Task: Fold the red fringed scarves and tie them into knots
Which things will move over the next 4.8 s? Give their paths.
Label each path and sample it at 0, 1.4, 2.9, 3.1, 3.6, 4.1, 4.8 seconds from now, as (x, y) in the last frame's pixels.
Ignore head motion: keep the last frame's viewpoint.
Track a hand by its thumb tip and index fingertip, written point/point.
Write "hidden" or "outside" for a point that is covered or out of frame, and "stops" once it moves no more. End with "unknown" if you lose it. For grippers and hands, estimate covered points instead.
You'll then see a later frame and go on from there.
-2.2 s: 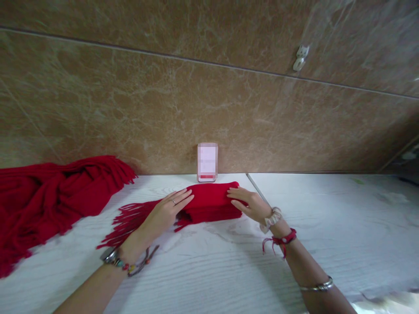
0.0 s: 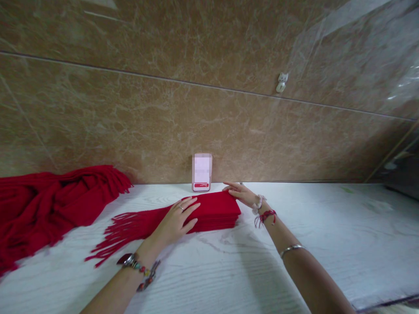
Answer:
red fringed scarf: (177, 216) (177, 218) (197, 213) (196, 214) (198, 210) (201, 210) (202, 208)
left hand: (194, 219)/(201, 205) (192, 224)/(200, 209) (180, 222)/(180, 209) (182, 225)/(183, 208) (176, 219)/(176, 213) (179, 231)/(178, 218) (179, 225)/(179, 225)
right hand: (227, 194)/(221, 186) (217, 204)/(210, 194) (204, 225)/(196, 220) (205, 223)/(197, 220) (188, 231)/(186, 233) (189, 230)/(188, 232) (193, 221)/(193, 223)

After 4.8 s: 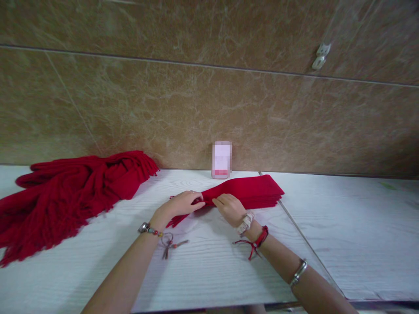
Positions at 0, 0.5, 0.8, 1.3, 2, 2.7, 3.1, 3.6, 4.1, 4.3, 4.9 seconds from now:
red fringed scarf: (223, 192) (224, 190) (224, 190) (224, 191) (223, 193) (224, 192) (236, 184) (250, 191) stops
left hand: (203, 205)/(202, 206) (200, 201)/(204, 202) (197, 199)/(203, 203) (188, 199)/(192, 200) (164, 203)/(180, 204) (199, 193)/(196, 195) (226, 154)/(228, 155) (238, 180)/(236, 167) (237, 177)/(237, 169) (237, 180)/(237, 173) (244, 200)/(244, 183)
right hand: (215, 203)/(214, 205) (215, 205)/(212, 200) (217, 202)/(213, 201) (218, 202)/(214, 202) (211, 208)/(210, 210) (202, 206)/(203, 210) (239, 172)/(236, 169) (266, 189)/(271, 190) (269, 184)/(273, 187) (271, 187)/(272, 191) (266, 188)/(256, 183)

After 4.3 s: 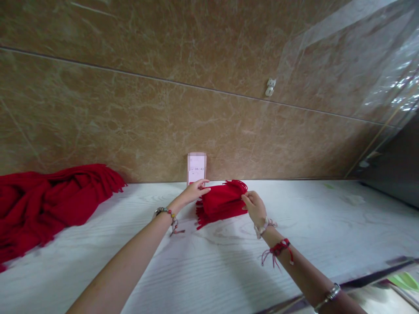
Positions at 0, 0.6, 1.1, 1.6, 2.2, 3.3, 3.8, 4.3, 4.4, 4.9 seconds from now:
red fringed scarf: (223, 201) (224, 201) (226, 201) (226, 202) (196, 209) (184, 209) stops
left hand: (211, 190)/(211, 183) (218, 210)/(218, 193) (209, 213)/(218, 200) (228, 214)/(224, 190) (183, 223)/(188, 200) (171, 224)/(181, 209) stops
right hand: (241, 195)/(243, 199) (238, 196)/(229, 192) (252, 206)/(234, 193) (232, 194)/(227, 187) (227, 192)/(223, 187) (203, 213)/(196, 213) (215, 208)/(206, 205) (224, 203)/(215, 201) (213, 208)/(204, 205) (216, 201)/(207, 199)

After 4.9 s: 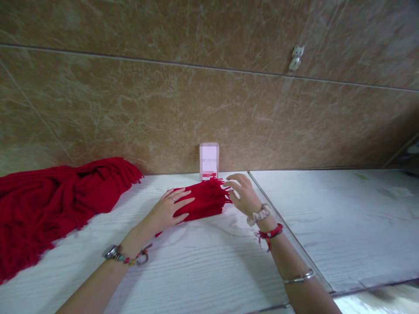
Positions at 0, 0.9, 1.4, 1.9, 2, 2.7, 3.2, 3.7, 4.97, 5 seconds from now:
red fringed scarf: (200, 200) (199, 200) (198, 200) (199, 200) (198, 200) (199, 200) (199, 199) (198, 197) (189, 199) (190, 199)
left hand: (186, 213)/(194, 201) (186, 212)/(194, 200) (187, 212)/(195, 200) (186, 213)/(194, 200) (187, 215)/(194, 200) (186, 215)/(195, 200) (187, 215)/(195, 199) (185, 212)/(191, 193) (182, 197)/(188, 181) (182, 197)/(188, 181)
right hand: (231, 192)/(222, 190) (243, 190)/(231, 190) (243, 186)/(233, 188) (237, 189)/(230, 191) (238, 184)/(229, 185) (231, 181)/(220, 178) (230, 183)/(223, 182) (228, 181)/(224, 180) (203, 199)/(205, 196) (202, 199)/(206, 196)

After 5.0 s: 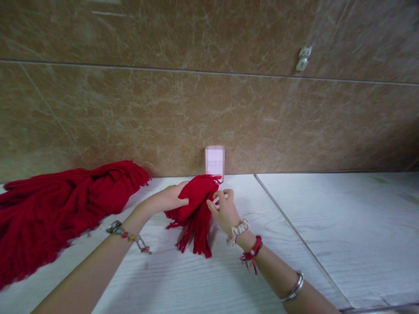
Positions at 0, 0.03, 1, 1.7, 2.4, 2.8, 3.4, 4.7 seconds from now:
red fringed scarf: (195, 202) (196, 202) (192, 210) (195, 210) (193, 211) (199, 208) (192, 216) (182, 217)
left hand: (187, 200)/(194, 184) (188, 201)/(194, 184) (161, 219)/(176, 204) (181, 225)/(191, 197) (165, 213)/(185, 195) (160, 213)/(175, 195) (139, 227)/(155, 208) (248, 229)/(256, 219)

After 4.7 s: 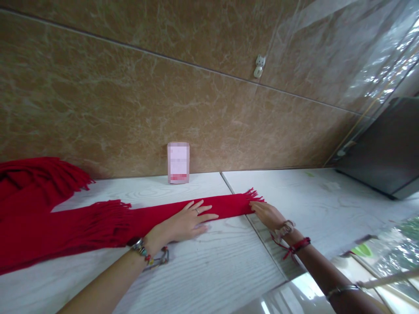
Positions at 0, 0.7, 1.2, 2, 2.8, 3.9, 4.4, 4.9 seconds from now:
red fringed scarf: (134, 225) (135, 222) (134, 223) (148, 222) (154, 223) (128, 224) (155, 213) (147, 221)
left hand: (208, 227)/(217, 216) (204, 225)/(210, 216) (203, 230)/(213, 221) (159, 218)/(168, 207) (54, 210)/(73, 207) outside/(43, 193) (71, 219)/(83, 205) (59, 206)/(68, 204)
right hand: (256, 209)/(247, 209) (232, 205)/(227, 196) (222, 203)/(217, 192) (211, 201)/(207, 195) (79, 215)/(94, 203) (78, 200)/(80, 198) (212, 176)/(215, 177) (220, 192)/(221, 195)

